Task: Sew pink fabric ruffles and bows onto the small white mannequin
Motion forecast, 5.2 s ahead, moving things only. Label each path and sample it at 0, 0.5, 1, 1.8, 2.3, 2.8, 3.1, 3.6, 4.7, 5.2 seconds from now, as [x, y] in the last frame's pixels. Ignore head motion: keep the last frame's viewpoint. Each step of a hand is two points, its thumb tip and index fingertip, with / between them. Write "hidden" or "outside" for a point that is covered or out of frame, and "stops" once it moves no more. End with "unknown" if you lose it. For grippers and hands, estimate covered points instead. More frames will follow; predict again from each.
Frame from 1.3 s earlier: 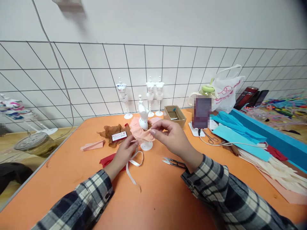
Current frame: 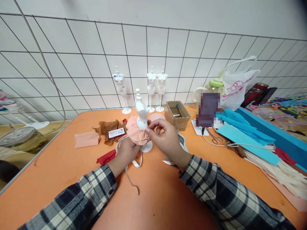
small pink fabric ruffle: [143, 136] [144, 137] [153, 155] [159, 166] [159, 168] [151, 169] [157, 173] [154, 175] [155, 181] [157, 169]
white tape roll: [120, 144] [120, 144] [120, 144] [127, 145] [86, 139] [124, 155] [146, 164] [148, 170] [147, 166] [148, 164]
left hand: [144, 140]/[147, 133] [143, 139]/[146, 135] [141, 142]/[142, 142] [129, 151]/[126, 155] [89, 143]/[85, 134] unknown
right hand: [148, 130]/[150, 130] [149, 133]/[150, 133] [159, 157]/[159, 160] [162, 167]/[162, 161] [162, 180]/[155, 164] [161, 169]/[157, 168] [163, 165]/[162, 164] [158, 176]/[160, 178] [158, 175]/[157, 174] [160, 164]/[161, 166]

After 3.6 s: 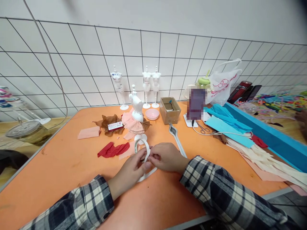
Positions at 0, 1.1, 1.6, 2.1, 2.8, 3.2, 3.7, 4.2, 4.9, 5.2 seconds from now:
small pink fabric ruffle: [148, 158] [149, 161] [151, 152] [153, 151] [150, 151] [148, 152] [148, 151] [148, 153] [148, 155] [150, 157]
white tape roll: [142, 150] [142, 149] [142, 148] [143, 151] [141, 145] stops
black thread snips: [159, 144] [159, 144] [159, 144] [167, 150] [153, 149] [150, 150] [148, 150] [149, 151] [151, 153] [155, 148]
left hand: [150, 158]/[155, 155] [150, 159]/[153, 157] [147, 155]/[147, 160] [145, 158]/[150, 155] [142, 152]/[147, 146] [141, 151]/[146, 146] [143, 153]/[148, 148] [145, 154]/[149, 152] stops
right hand: [151, 158]/[153, 160] [151, 157]/[150, 156] [153, 149]/[154, 150] [160, 144]/[161, 144] [157, 147]/[159, 151] [151, 153]/[154, 152] [151, 152]/[154, 153] [150, 153]/[154, 154] [150, 156]/[153, 154] [151, 152]/[155, 149]

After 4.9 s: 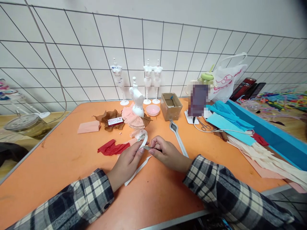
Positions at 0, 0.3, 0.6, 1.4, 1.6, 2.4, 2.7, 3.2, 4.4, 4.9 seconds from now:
small pink fabric ruffle: [148, 150] [150, 152] [149, 154] [146, 159] [146, 159] [145, 159] [145, 162] [151, 159] [150, 152] [149, 154]
white tape roll: [142, 140] [142, 140] [142, 139] [139, 140] [129, 138] [125, 137] stops
black thread snips: [151, 148] [155, 144] [154, 143] [165, 135] [160, 142] [159, 145] [158, 142] [161, 136] hidden hidden
left hand: [144, 149]/[148, 149] [144, 149]/[149, 148] [144, 149]/[151, 150] [140, 149]/[143, 148] [133, 147]/[136, 146] [146, 151]/[143, 152] [146, 155]/[143, 157] [151, 156]/[152, 158] [151, 148]/[149, 145] [149, 149]/[147, 133]
right hand: [149, 151]/[153, 149] [151, 147]/[155, 145] [152, 146]/[155, 144] [162, 136]/[164, 136] [162, 144]/[162, 141] [159, 142]/[159, 144] [160, 139]/[159, 140] [162, 134]/[161, 134] [153, 144]/[152, 146] [151, 148]/[150, 149]

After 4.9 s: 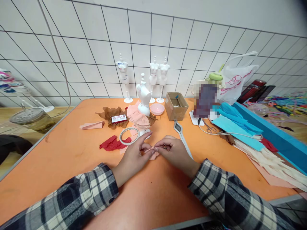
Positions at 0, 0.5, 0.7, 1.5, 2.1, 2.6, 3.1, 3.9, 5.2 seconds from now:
left hand: [154, 149]/[151, 133] [155, 149]/[150, 131] [154, 147]/[149, 132] [150, 144]/[146, 130] [149, 150]/[155, 145] [149, 150]/[154, 150] [153, 150]/[154, 142] [150, 145]/[155, 147] [153, 148]/[153, 149]
right hand: [156, 149]/[155, 149] [156, 147]/[155, 148] [156, 147]/[155, 148] [161, 141]/[161, 137] [155, 152]/[155, 153] [156, 151]/[156, 155] [156, 147]/[157, 150] [157, 149]/[156, 149] [155, 146]/[156, 146]

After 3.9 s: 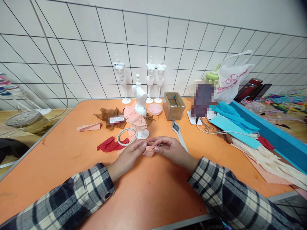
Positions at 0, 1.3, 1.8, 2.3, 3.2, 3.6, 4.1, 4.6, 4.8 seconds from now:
small pink fabric ruffle: [150, 150] [153, 150] [149, 123] [145, 122] [146, 123] [146, 124] [149, 123] [148, 123] [144, 123]
left hand: [148, 145]/[152, 148] [151, 149]/[151, 149] [141, 133]/[139, 126] [144, 129]/[146, 121] [143, 131]/[145, 123] [143, 133]/[145, 134] [142, 133]/[144, 134] [141, 131]/[144, 127] [142, 131]/[143, 130]
right hand: [154, 149]/[153, 149] [153, 146]/[153, 146] [150, 120]/[151, 115] [147, 116]/[148, 116] [146, 118]/[150, 114] [152, 118]/[150, 119] [150, 122]/[154, 115] [153, 119]/[156, 114] [164, 116]/[163, 118]

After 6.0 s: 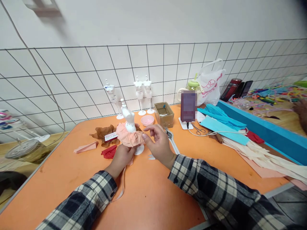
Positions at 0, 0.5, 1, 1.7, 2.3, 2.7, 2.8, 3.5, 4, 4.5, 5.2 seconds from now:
small pink fabric ruffle: [137, 137] [134, 139] [141, 131] [150, 152] [145, 167] [142, 158] [142, 159] [145, 163] [145, 166] stops
left hand: [135, 145]/[138, 141] [136, 146]/[139, 142] [136, 145]/[138, 139] [130, 153]/[123, 160] [146, 164]/[145, 165] [143, 157]/[140, 156] [146, 160]/[144, 155] [145, 160]/[147, 162] [146, 164]/[150, 166] stops
right hand: [144, 135]/[145, 133] [138, 132]/[137, 132] [144, 126]/[143, 128] [155, 148]/[153, 147] [147, 162]/[147, 156] [148, 158]/[149, 155] [149, 157]/[149, 156] [149, 160]/[148, 160] [150, 161]/[149, 162] [152, 161]/[151, 162] [151, 160]/[152, 161]

